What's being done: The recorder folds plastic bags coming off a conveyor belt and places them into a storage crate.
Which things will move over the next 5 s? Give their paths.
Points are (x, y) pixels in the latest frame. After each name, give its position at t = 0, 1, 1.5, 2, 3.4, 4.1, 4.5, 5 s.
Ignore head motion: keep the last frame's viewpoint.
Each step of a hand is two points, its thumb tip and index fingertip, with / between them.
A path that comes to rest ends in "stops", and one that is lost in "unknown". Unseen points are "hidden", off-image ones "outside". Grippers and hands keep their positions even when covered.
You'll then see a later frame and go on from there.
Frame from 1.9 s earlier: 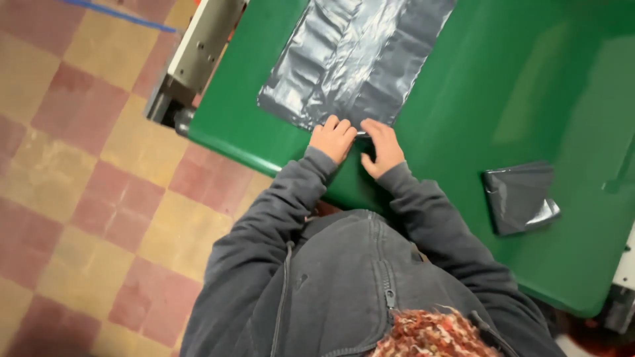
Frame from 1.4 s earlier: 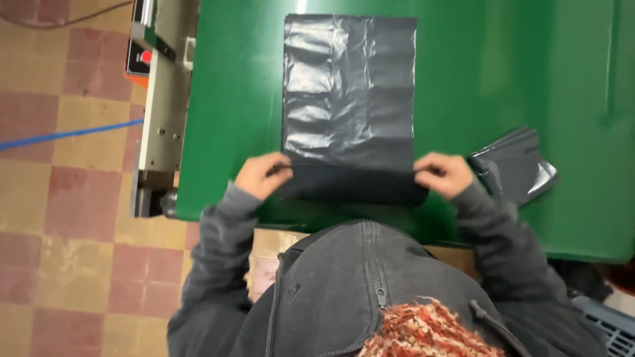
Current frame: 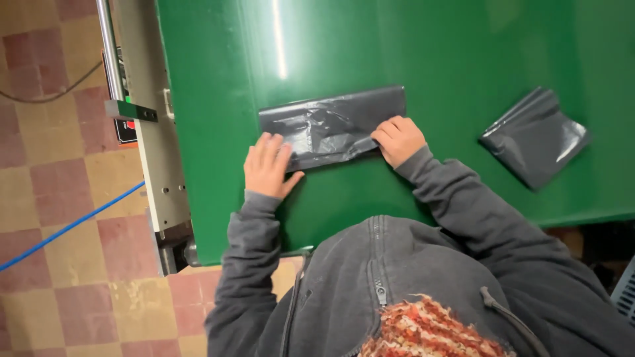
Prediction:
black plastic bag: (333, 127) (369, 125) (558, 117) (551, 163) hidden hidden hidden hidden
black plastic bag: (536, 138) (536, 138) (546, 158) (556, 180) hidden hidden hidden hidden
black plastic bag: hidden hidden hidden hidden hidden (609, 62) (609, 62) (609, 76)
left hand: (291, 162)/(274, 138) (354, 126)/(341, 121) (537, 98)/(515, 92) (548, 150)/(551, 138) (544, 228)/(544, 215) (436, 218)/(432, 209) (483, 208)/(488, 171) (489, 176)/(477, 160)
right hand: (380, 140)/(373, 134) (387, 144)/(396, 130) (587, 114)/(625, 100) (598, 162)/outside outside (560, 129)/(579, 118) (565, 120)/(610, 112) (586, 110)/(603, 85)

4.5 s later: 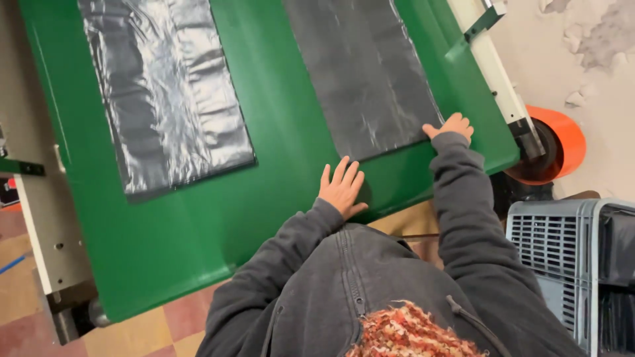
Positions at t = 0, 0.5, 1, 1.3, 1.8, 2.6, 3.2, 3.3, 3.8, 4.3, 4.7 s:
black plastic bag: (362, 64) (351, 69) (412, 75) (397, 108) (358, 101) (350, 114) (362, 146) (365, 147) (370, 129) (368, 140) (396, 116)
left hand: (363, 207)/(359, 172) (364, 177)/(351, 164) (345, 182)/(343, 182) (309, 92)/(314, 103) (307, 141)/(307, 139) (341, 128)/(342, 124) (314, 172)/(303, 161) (335, 187)/(312, 171) (361, 169)/(361, 165) (340, 148)/(325, 136) (235, 169)/(206, 142)
right hand: (427, 125)/(456, 117) (431, 115)/(439, 93) (467, 154)/(449, 148) (421, 77)/(424, 81) (367, 73)/(370, 68) (347, 88)/(343, 74) (402, 144)/(396, 141) (406, 148)/(401, 145) (372, 179)/(364, 169) (393, 144)/(397, 134) (250, 136)/(247, 118)

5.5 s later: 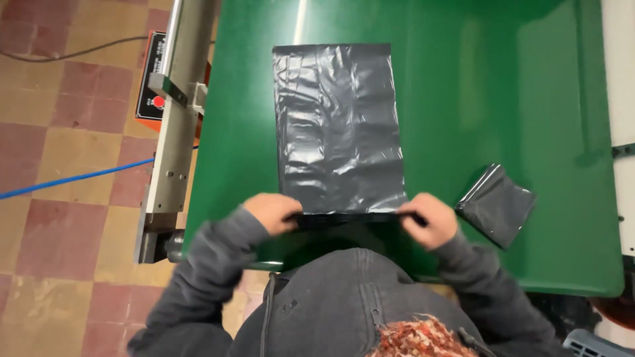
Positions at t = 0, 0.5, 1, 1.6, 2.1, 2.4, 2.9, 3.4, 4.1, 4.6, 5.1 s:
black plastic bag: (496, 205) (496, 205) (496, 205) (496, 205) (496, 205) (496, 205) (496, 205) (496, 205) (533, 256) outside hidden
black plastic bag: (339, 137) (342, 114) (337, 97) (342, 145) (339, 161) (343, 171) (381, 188) (472, 210) (528, 244) outside hidden
left hand: (298, 220)/(299, 207) (290, 65)/(280, 60) (290, 66)/(314, 79) (294, 167)/(293, 138) (296, 167)/(305, 153) (304, 184)/(303, 179) (356, 169)/(346, 185) (463, 200)/(451, 191) (543, 252)/(560, 247) (518, 246)/(518, 232) (491, 250)/(490, 240)
right hand: (405, 216)/(401, 208) (375, 62)/(383, 46) (376, 58)/(375, 44) (373, 174)/(367, 165) (362, 203)/(356, 196) (338, 219)/(340, 195) (387, 227)/(381, 221) (493, 221)/(515, 214) (565, 259)/(584, 229) outside outside

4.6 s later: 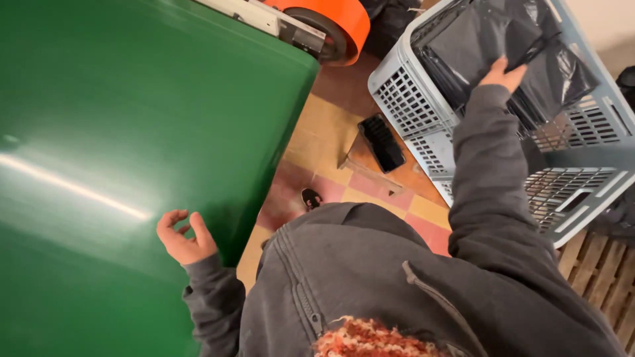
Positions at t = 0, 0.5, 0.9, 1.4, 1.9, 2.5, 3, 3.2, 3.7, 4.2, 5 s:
black plastic bag: hidden (34, 138) (34, 138) (90, 169) (95, 166) (106, 222) (158, 166) (148, 167) (154, 192) (180, 188) (230, 147)
left hand: (194, 215)/(175, 211) (204, 227)/(189, 228) (237, 228)/(194, 219) (237, 234)/(191, 225) (230, 230)/(194, 228) (131, 273)/(125, 269) (82, 187)/(77, 194) (68, 197)/(48, 204) (103, 244)/(131, 204) (210, 236)/(205, 236) (187, 167)/(178, 175)
right hand: (505, 51)/(533, 53) (462, 33)/(488, 2) (385, 47)/(391, 31) (237, 124)/(249, 99) (235, 127)/(241, 102) (218, 125)/(197, 130) (118, 108)/(99, 77) (126, 112)/(104, 88) (175, 165)/(162, 169) (223, 208)/(193, 207) (256, 144)/(252, 136)

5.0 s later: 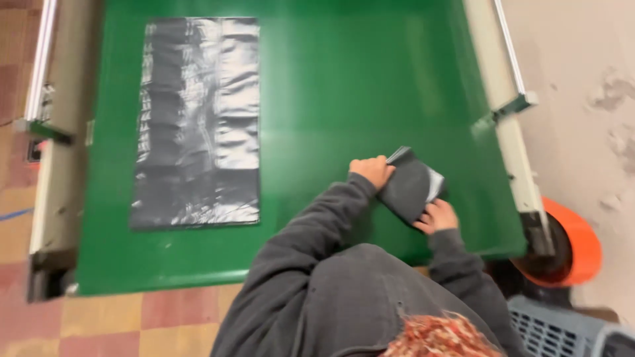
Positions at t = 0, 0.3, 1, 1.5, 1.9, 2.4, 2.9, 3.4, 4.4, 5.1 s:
black plastic bag: (411, 186) (391, 162) (391, 162) (391, 162) (391, 162) (391, 162) (391, 162) (391, 162) (391, 162) (372, 188)
black plastic bag: (198, 123) (198, 123) (181, 102) (216, 112) (240, 99) (229, 89) (217, 99) (220, 124) (330, 167) (354, 176)
left hand: (394, 167)/(380, 163) (294, 170)/(276, 149) (201, 179)/(195, 178) (144, 145)/(146, 138) (176, 41)/(169, 40) (182, 57)/(201, 67) (136, 76)/(127, 64) (189, 160)/(195, 160) (304, 144)/(298, 140) (361, 167)/(359, 160)
right hand: (431, 205)/(430, 198) (346, 181)/(348, 167) (208, 183)/(198, 167) (267, 147)/(270, 137) (252, 33)/(259, 24) (243, 34)/(243, 25) (238, 103)/(229, 96) (195, 166)/(183, 153) (341, 169)/(362, 163) (386, 176)/(400, 147)

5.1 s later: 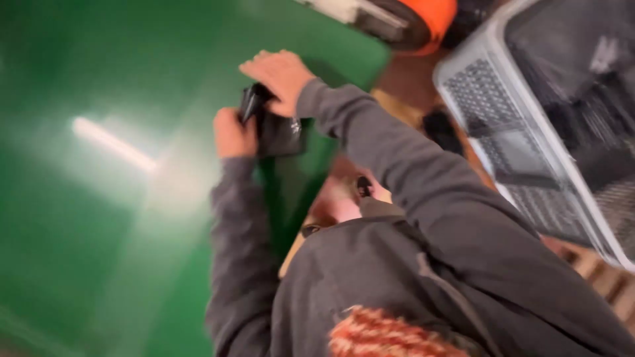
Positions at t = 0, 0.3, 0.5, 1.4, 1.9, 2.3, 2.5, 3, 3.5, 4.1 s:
black plastic bag: (278, 129) (361, 131) (586, 125) hidden hidden hidden hidden hidden hidden hidden
black plastic bag: (266, 121) (359, 123) (589, 121) hidden hidden hidden hidden hidden hidden hidden
black plastic bag: hidden hidden hidden (216, 84) (216, 84) (225, 99) (235, 106) (226, 143) (225, 87) (211, 91)
left hand: (250, 120)/(240, 118) (316, 153)/(311, 139) (325, 166)/(324, 156) (298, 187)/(291, 183) (322, 186)/(289, 166) (313, 194)/(283, 173) (315, 188)/(282, 169) (284, 233)/(276, 226) (149, 113)/(144, 115) (165, 119)/(190, 106)
right hand: (273, 105)/(246, 68) (404, 120)/(405, 91) (601, 133)/(608, 128) (493, 162)/(489, 165) (572, 122)/(563, 110) (323, 78)/(342, 41) (326, 78)/(345, 48) (361, 94)/(353, 75) outside/(209, 3) (192, 26)/(175, 9)

